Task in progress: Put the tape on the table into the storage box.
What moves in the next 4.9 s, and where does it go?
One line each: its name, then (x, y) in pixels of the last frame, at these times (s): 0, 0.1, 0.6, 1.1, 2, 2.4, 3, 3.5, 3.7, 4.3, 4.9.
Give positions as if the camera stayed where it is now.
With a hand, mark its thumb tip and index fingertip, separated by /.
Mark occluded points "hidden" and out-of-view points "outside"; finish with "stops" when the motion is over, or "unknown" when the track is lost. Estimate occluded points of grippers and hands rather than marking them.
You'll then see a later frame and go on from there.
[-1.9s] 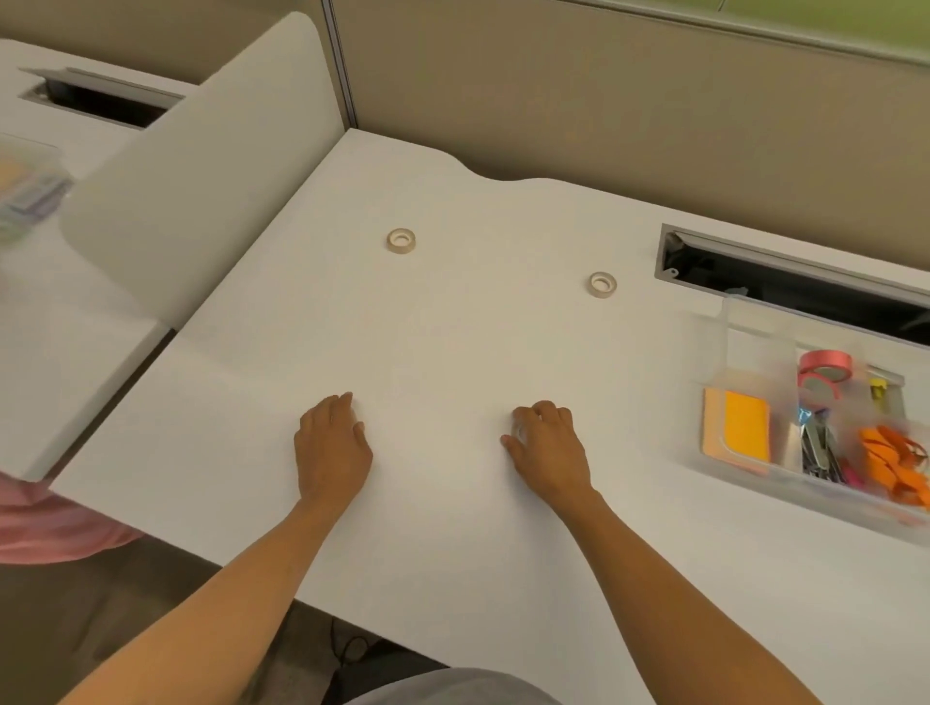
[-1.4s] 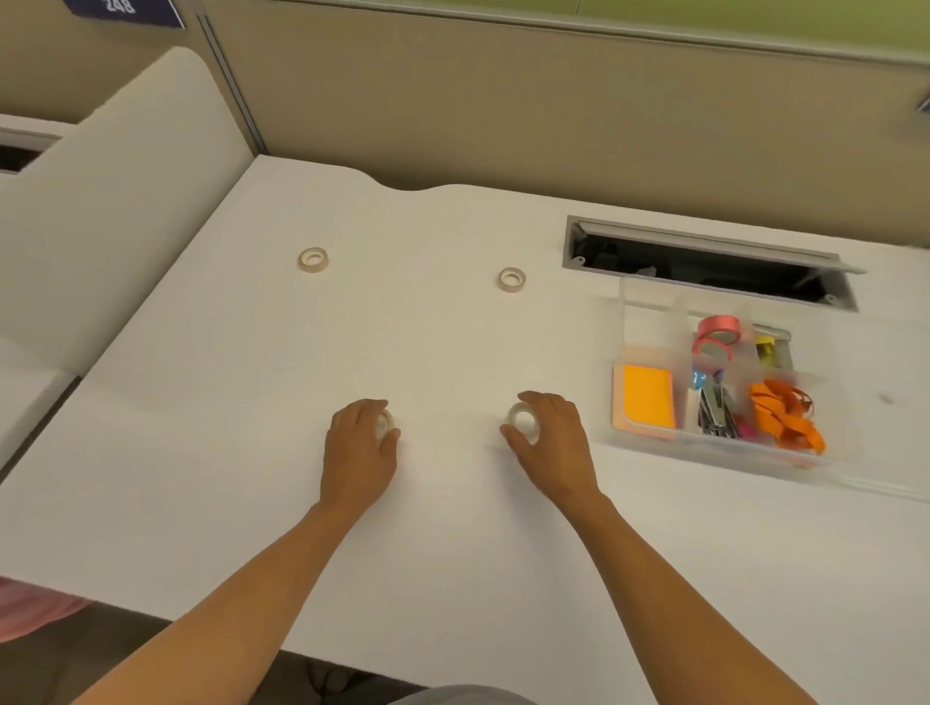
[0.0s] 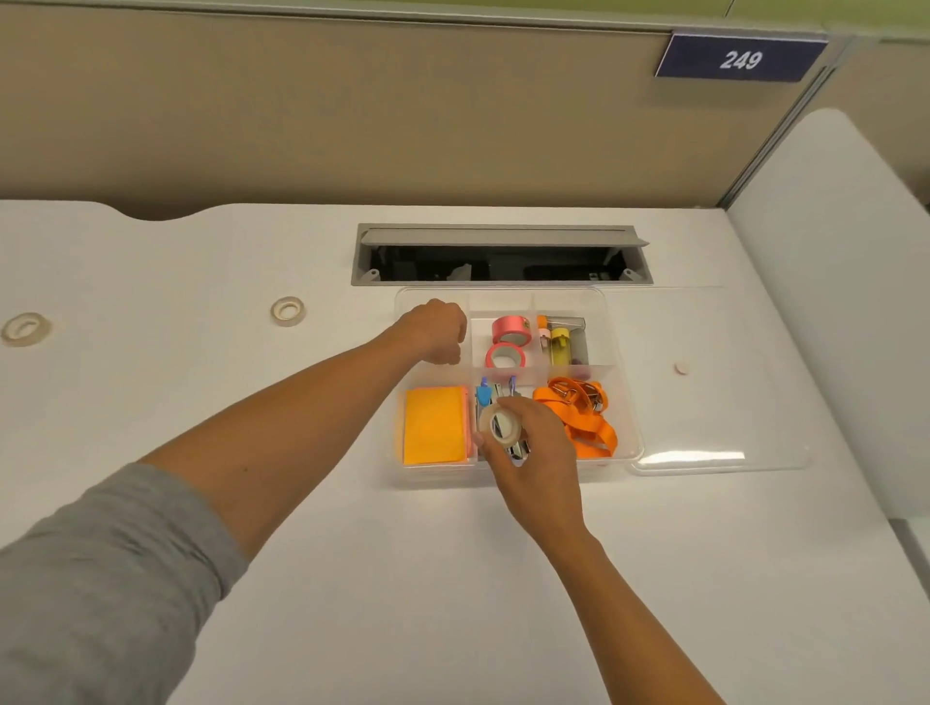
small clear tape roll: (501, 424) (502, 425) (493, 414) (464, 325) hidden hidden hidden hidden hidden (428, 355) (429, 349)
left hand: (456, 354)/(457, 338) (457, 358)/(457, 343) (436, 301)/(432, 285) (361, 411)/(348, 382) stops
right hand: (477, 435)/(496, 403) (477, 435)/(496, 402) (467, 423)/(485, 390) (452, 341)/(450, 302) (417, 361)/(421, 332) (421, 356)/(424, 336) (422, 360)/(420, 338) (404, 345)/(420, 347) (397, 349)/(413, 344) (413, 386)/(413, 343) (409, 372)/(408, 312)

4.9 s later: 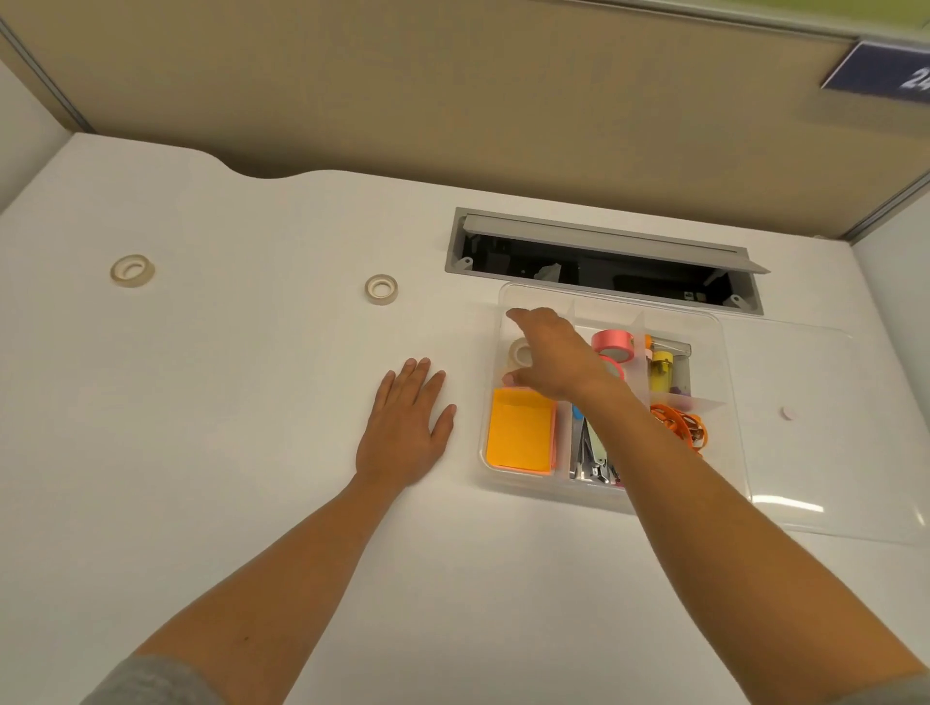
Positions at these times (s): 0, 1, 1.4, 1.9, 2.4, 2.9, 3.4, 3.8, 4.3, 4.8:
small clear tape roll: (381, 288) (381, 288) (377, 309) (371, 338) (326, 398) (278, 386) (297, 386) (301, 382) (438, 374) (603, 354)
small clear tape roll: (132, 270) (132, 270) (132, 270) (132, 270) (132, 270) (132, 270) (136, 261) (202, 299) (365, 326) (520, 306)
left hand: (447, 406)/(436, 370) (364, 332)/(355, 292) (390, 312)/(393, 272) (377, 353)/(380, 312) (332, 419)/(332, 366) (221, 352)/(218, 323) (160, 282)/(154, 255) (200, 306)/(206, 283) (375, 338)/(378, 307) (532, 317)/(530, 274)
right hand: (504, 374)/(511, 312) (382, 428)/(418, 392) (383, 428)/(420, 391) (385, 425)/(419, 391) (331, 391)/(337, 377) (269, 384)/(287, 370) (289, 384)/(305, 369) (294, 379)/(311, 362) (432, 375)/(448, 352) (600, 350)/(612, 331)

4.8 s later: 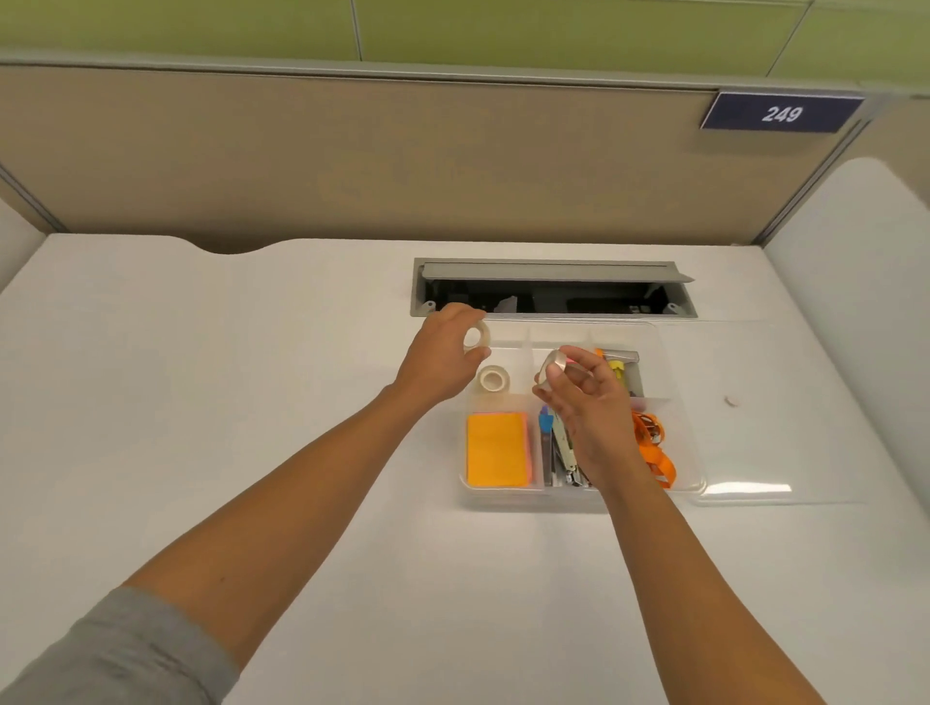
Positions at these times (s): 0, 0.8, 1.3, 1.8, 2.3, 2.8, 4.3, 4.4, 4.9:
small clear tape roll: (552, 369) (590, 362) (585, 360) (531, 335) (492, 350) (490, 354) (491, 351) (492, 350) (498, 357)
small clear tape roll: (477, 337) hidden hidden (501, 354) hidden hidden hidden hidden hidden
left hand: (489, 345)/(482, 309) (522, 344)/(493, 325) (514, 339)/(493, 337) (437, 377)/(428, 364) (438, 401)/(429, 377) (438, 399)/(429, 376) (438, 399)/(428, 376) (437, 400)/(428, 378) (456, 403)/(460, 397)
right hand: (548, 366)/(557, 349) (588, 364)/(591, 342) (579, 369)/(590, 350) (531, 352)/(529, 341) (502, 356)/(499, 348) (497, 362)/(498, 353) (506, 361)/(498, 348) (510, 357)/(496, 341) (682, 411)/(678, 397)

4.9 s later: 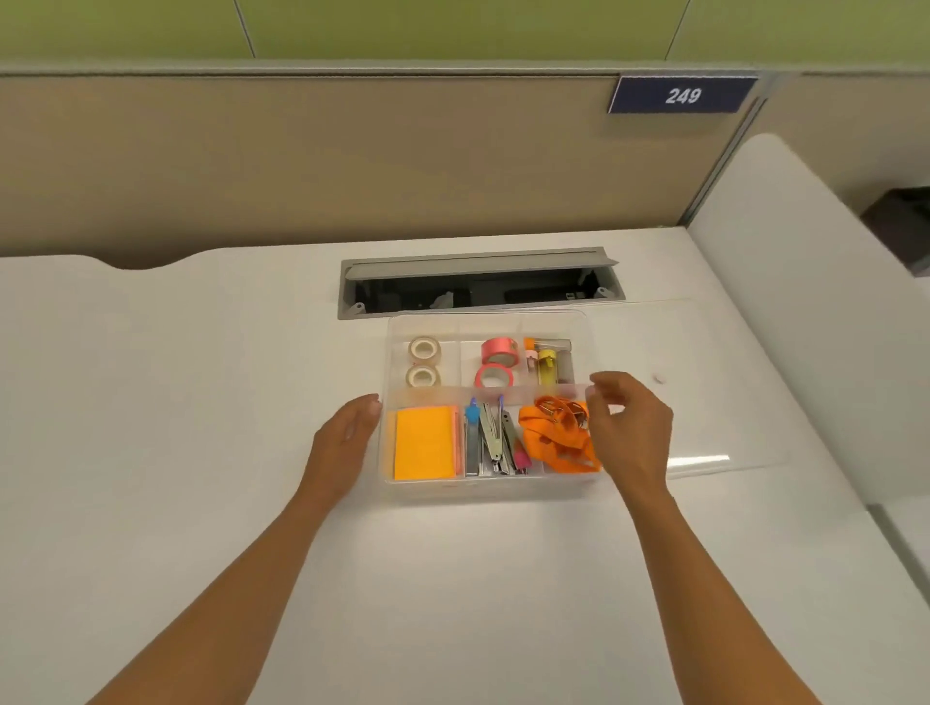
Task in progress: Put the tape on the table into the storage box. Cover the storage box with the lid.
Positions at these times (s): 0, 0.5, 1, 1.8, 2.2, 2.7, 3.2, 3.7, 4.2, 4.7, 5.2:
clear plastic box lid: (661, 381) (661, 381) (662, 380) (670, 314) (504, 386) (490, 416) (500, 402) (494, 392) stops
left hand: (374, 403)/(384, 396) (391, 436)/(384, 417) (391, 445)/(382, 426) (367, 429)/(369, 423) (283, 370)/(353, 393) (351, 440)/(360, 442) (374, 423)/(386, 437) (379, 417)/(381, 414) (384, 411)/(379, 405) (407, 368)/(381, 339) (422, 366)/(390, 330)
right hand: (596, 390)/(593, 377) (670, 469)/(666, 483) (669, 480)/(702, 482) (707, 423)/(721, 434) (666, 383)/(659, 374) (640, 408)/(642, 366) (627, 380)/(612, 376) (592, 387)/(603, 363) (592, 385)/(603, 359) (567, 354)/(583, 323) (554, 349)/(573, 316)

